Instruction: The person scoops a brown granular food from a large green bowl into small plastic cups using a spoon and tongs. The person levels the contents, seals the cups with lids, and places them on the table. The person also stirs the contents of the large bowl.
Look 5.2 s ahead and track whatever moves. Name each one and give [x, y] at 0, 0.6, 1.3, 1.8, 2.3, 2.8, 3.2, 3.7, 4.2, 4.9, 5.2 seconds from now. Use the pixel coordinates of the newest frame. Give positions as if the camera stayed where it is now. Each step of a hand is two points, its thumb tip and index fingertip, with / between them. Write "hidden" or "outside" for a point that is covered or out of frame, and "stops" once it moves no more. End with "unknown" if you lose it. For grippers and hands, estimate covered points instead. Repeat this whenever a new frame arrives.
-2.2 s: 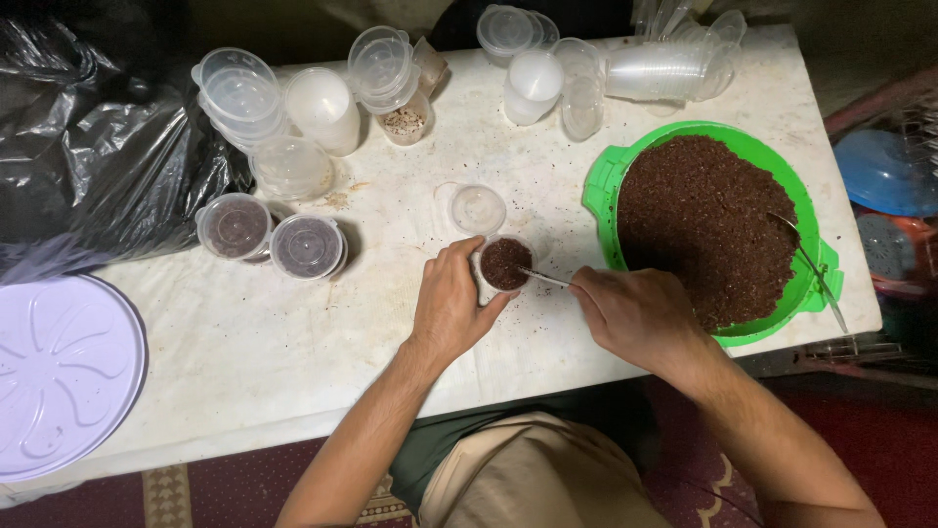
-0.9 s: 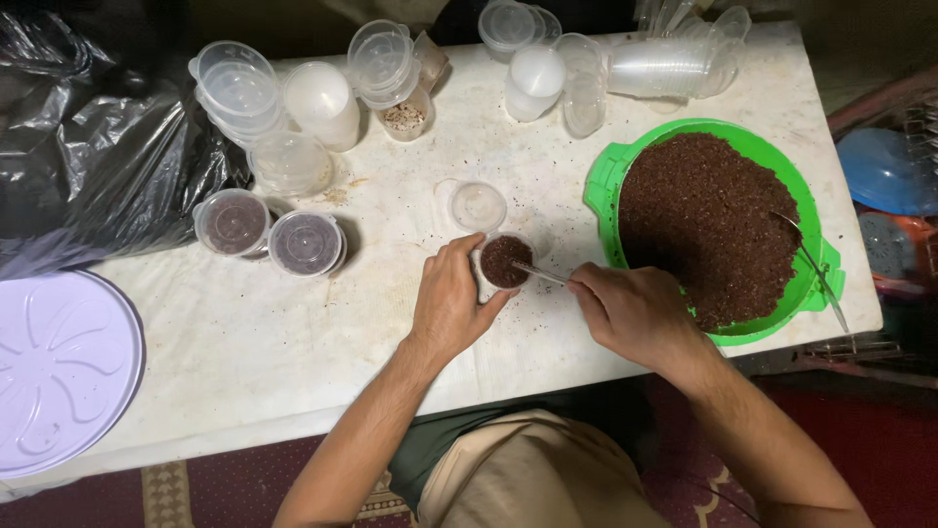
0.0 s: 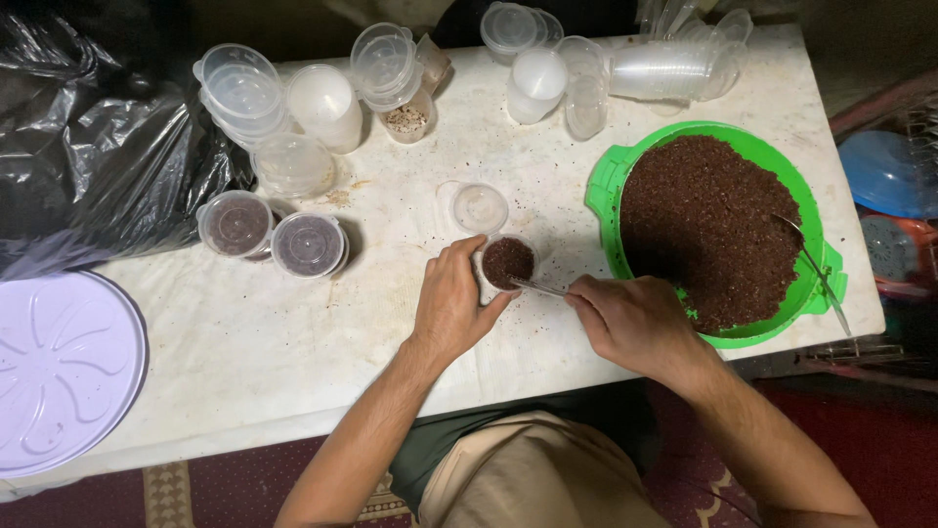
metal tongs: [550, 290] [554, 279] [554, 260] [552, 260] [544, 270] [543, 272] [544, 274] [542, 275] [543, 282] stops
right hand: [576, 297]/[577, 305] [581, 285]/[585, 294] [575, 268]/[579, 275] [573, 268]/[575, 273] [564, 277]/[566, 282] [561, 277]/[564, 281] [565, 283]/[567, 284] [562, 281]/[562, 282] [563, 291]/[566, 294] stops

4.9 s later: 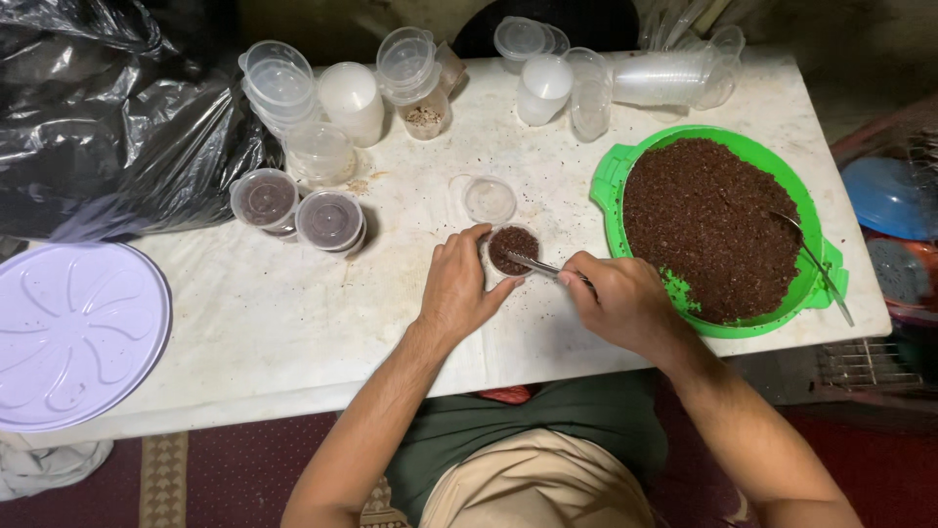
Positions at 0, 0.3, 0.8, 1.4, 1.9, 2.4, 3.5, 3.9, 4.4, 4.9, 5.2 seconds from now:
metal tongs: [547, 268] [543, 264] [542, 261] [559, 255] [552, 248] [547, 248] [557, 273] [555, 274] [553, 271] [583, 254] [676, 267]
left hand: [516, 281]/[488, 228] [517, 281]/[488, 227] [517, 282]/[489, 226] [515, 283]/[490, 227] [515, 280]/[490, 226] [514, 280]/[490, 225] [515, 279]/[490, 226] [516, 282]/[490, 226] [517, 280]/[488, 228] [522, 293]/[479, 221] [554, 294]/[529, 244]
right hand: [569, 276]/[575, 280] [564, 272]/[570, 278] [565, 268]/[569, 273] [586, 262]/[586, 271] [572, 256]/[574, 262] [570, 253]/[572, 264] [566, 288]/[572, 279] [563, 289]/[567, 280] [562, 286]/[568, 276] [600, 280]/[600, 269] [696, 292]/[696, 283]

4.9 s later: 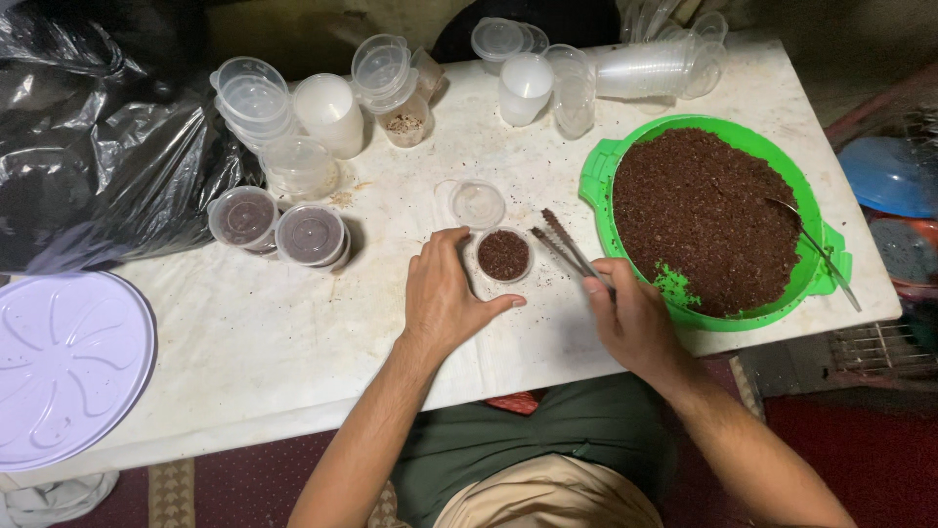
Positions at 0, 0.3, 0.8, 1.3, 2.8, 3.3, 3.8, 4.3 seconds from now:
small clear plastic lid: [478, 205] [478, 205] [478, 205] [478, 205] [477, 204] [494, 216] [503, 255] [504, 255]
metal tongs: [575, 255] [672, 262] [762, 301] [731, 304] [675, 293] stops
left hand: [512, 299]/[464, 228] [544, 299]/[515, 249] [684, 314]/[674, 313] [685, 313]/[669, 316] [456, 215]/[444, 199] [469, 232]/[473, 222] [494, 272]/[486, 264] [493, 273]/[486, 239]
right hand: [592, 281]/[593, 270] [692, 287]/[692, 279] [777, 341]/[781, 309] [744, 338]/[746, 305] [598, 229]/[581, 216] [547, 185]/[515, 174] [524, 256]/[507, 235] [524, 268]/[513, 228]

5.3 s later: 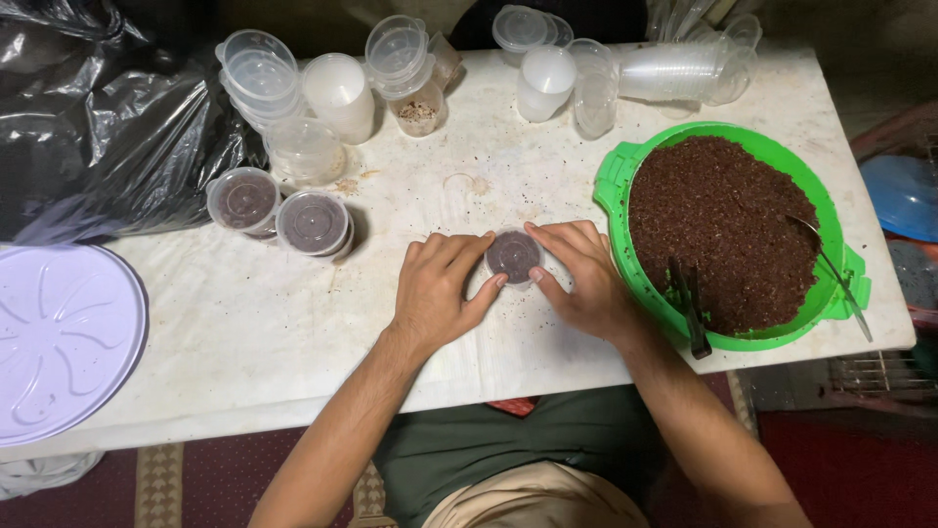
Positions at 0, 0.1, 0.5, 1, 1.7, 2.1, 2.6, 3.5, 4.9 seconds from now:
small plastic cup of brown granules: [513, 260] [512, 259] [514, 273] [513, 276] [513, 278] stops
small clear plastic lid: [513, 257] [512, 256] [514, 270] [512, 273] stops
left hand: [502, 278]/[493, 238] [499, 275]/[491, 236] [487, 262]/[489, 240] [491, 265]/[497, 255] [490, 265]/[499, 257] [485, 266]/[487, 236] [491, 270]/[482, 248] [497, 294]/[499, 255] [504, 304]/[499, 252]
right hand: [533, 272]/[524, 232] [534, 273]/[522, 229] [540, 284]/[538, 255] [528, 271]/[521, 252] [544, 272]/[508, 248] [543, 274]/[497, 252] [542, 274]/[492, 260] [535, 283]/[508, 246] [527, 301]/[511, 246]

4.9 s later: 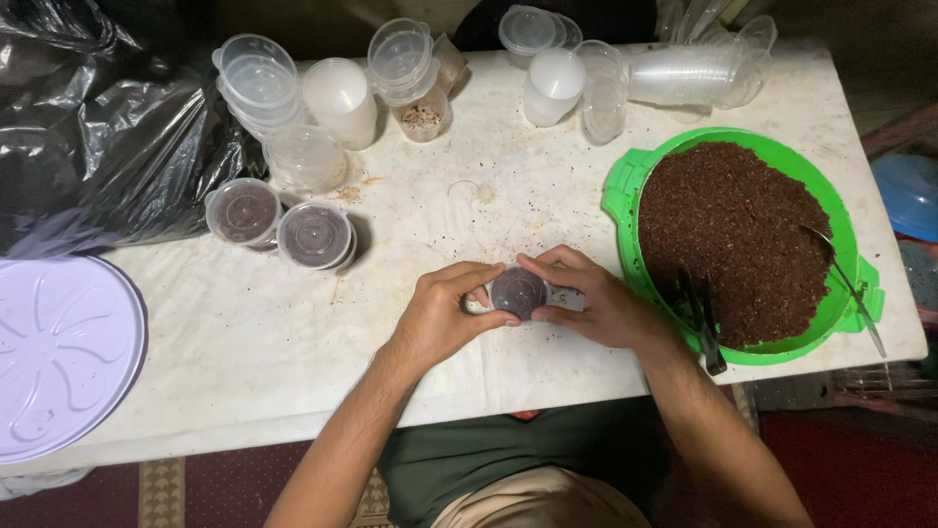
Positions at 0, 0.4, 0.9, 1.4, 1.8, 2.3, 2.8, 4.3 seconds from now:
small plastic cup of brown granules: [517, 296] [517, 294] [517, 295] [517, 297] [517, 296] [516, 296] [517, 296] [374, 212]
small clear plastic lid: [517, 293] [518, 291] [517, 292] [517, 294] [517, 293] [516, 293] [517, 293] [372, 210]
left hand: [511, 319]/[505, 266] [514, 321]/[506, 268] [513, 318]/[505, 267] [511, 319]/[503, 268] [514, 322]/[504, 268] [517, 324]/[503, 267] [517, 327]/[504, 266] [454, 272]/[447, 222]
right hand: [533, 316]/[518, 259] [525, 322]/[517, 257] [537, 304]/[528, 263] [539, 288]/[531, 268] [541, 308]/[532, 265] [537, 312]/[522, 266] [537, 321]/[525, 267] [480, 287]/[467, 226]

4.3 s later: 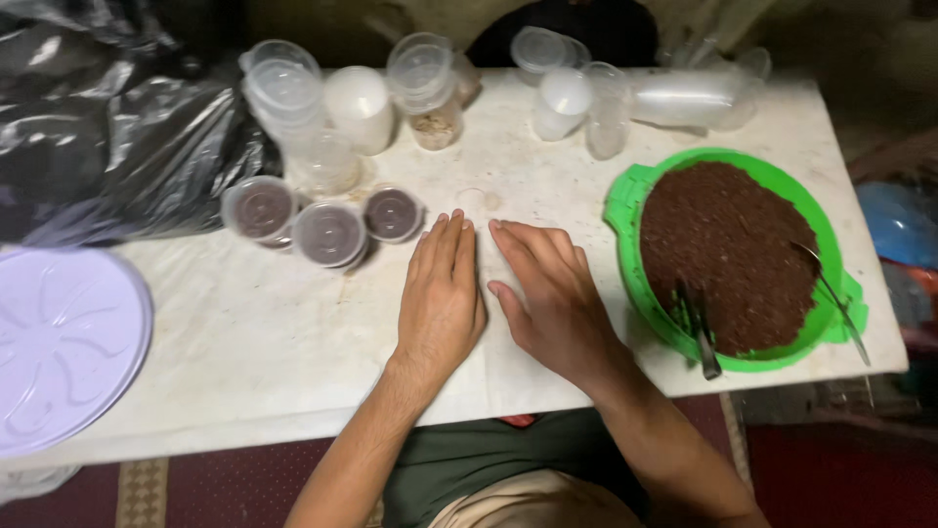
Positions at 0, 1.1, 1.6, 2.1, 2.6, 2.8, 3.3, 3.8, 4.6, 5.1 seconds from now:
metal tongs: [698, 330] [719, 286] [681, 267] [692, 270] [696, 275] [692, 271] [704, 277] [704, 286] [696, 293] [695, 287]
metal spoon: [834, 299] [854, 286] [840, 315] [764, 315] [767, 308] [753, 310] [774, 318] [767, 326] [777, 325] [785, 326]
left hand: [472, 272]/[468, 224] [750, 300]/[745, 284] [634, 278]/[651, 269] [650, 281]/[671, 264] [683, 291]/[682, 269] [688, 288]/[676, 272] [688, 293]/[680, 282] [694, 309]/[676, 294] [686, 318]/[673, 300] [683, 312]/[670, 295]
right hand: [497, 287]/[489, 228] [872, 318]/[889, 313] [875, 346]/[851, 344] [789, 347]/[783, 343] [794, 341]/[781, 339] [782, 344]/[774, 341] [809, 345]/[784, 345] [807, 355]/[786, 356] [817, 352]/[798, 350] [823, 354]/[803, 351]

